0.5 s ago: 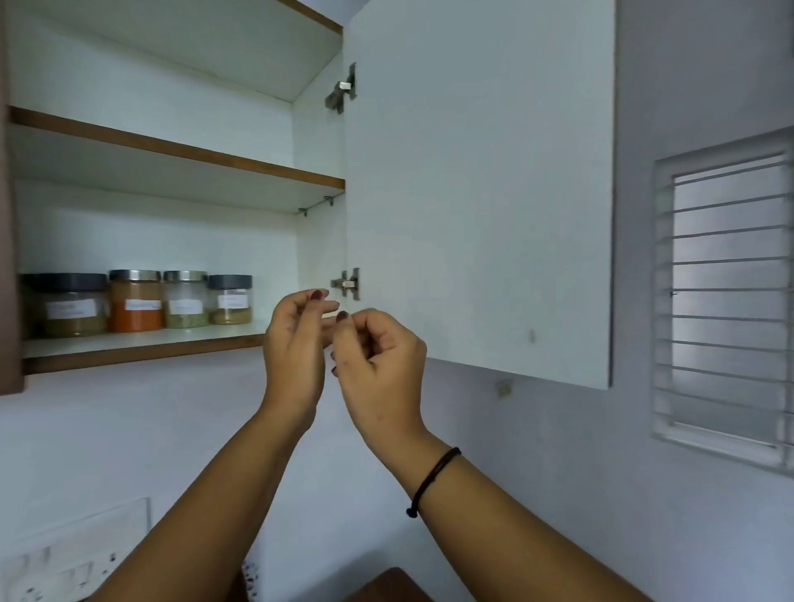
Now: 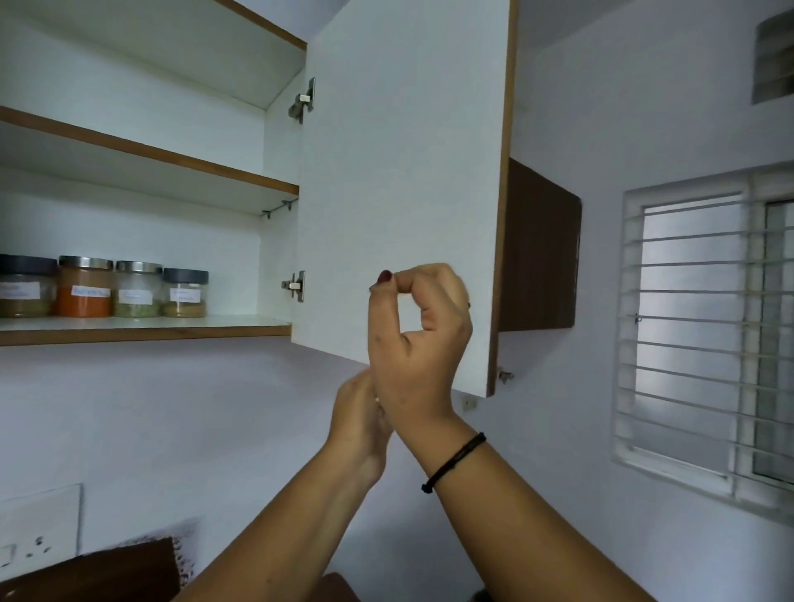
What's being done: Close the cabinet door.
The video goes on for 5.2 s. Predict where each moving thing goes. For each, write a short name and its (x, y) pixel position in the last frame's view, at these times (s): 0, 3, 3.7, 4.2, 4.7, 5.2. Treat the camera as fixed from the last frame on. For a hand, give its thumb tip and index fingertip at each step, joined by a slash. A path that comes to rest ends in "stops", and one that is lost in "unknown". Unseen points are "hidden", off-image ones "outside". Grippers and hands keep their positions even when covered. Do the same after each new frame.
brown wooden cabinet door with white inner face: (403, 186) (130, 179) (123, 179) (118, 189) (139, 196) (152, 202)
left hand: (386, 366)/(399, 367) outside outside outside outside outside
right hand: (393, 281)/(380, 293) outside outside outside outside outside

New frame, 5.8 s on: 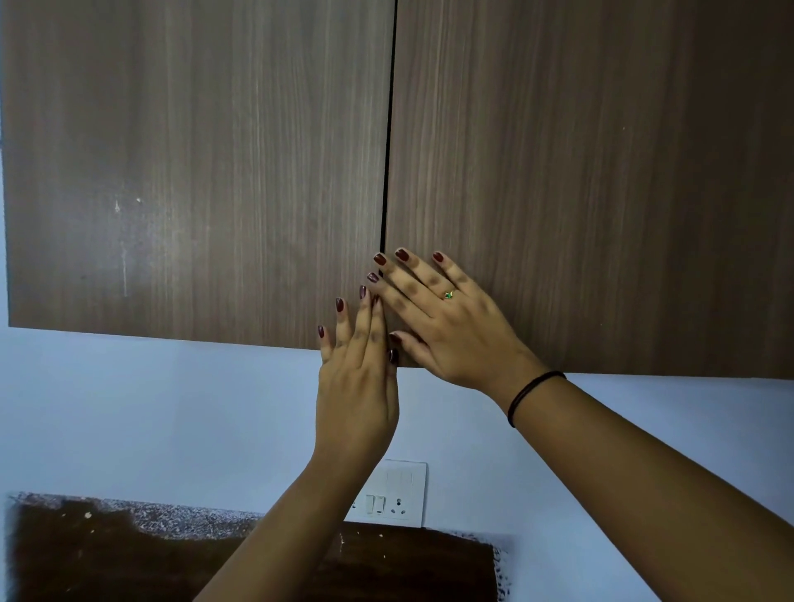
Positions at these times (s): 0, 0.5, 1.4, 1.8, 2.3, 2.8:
brown wooden cabinet door with white inner face: (583, 180) (577, 186) (538, 212) stops

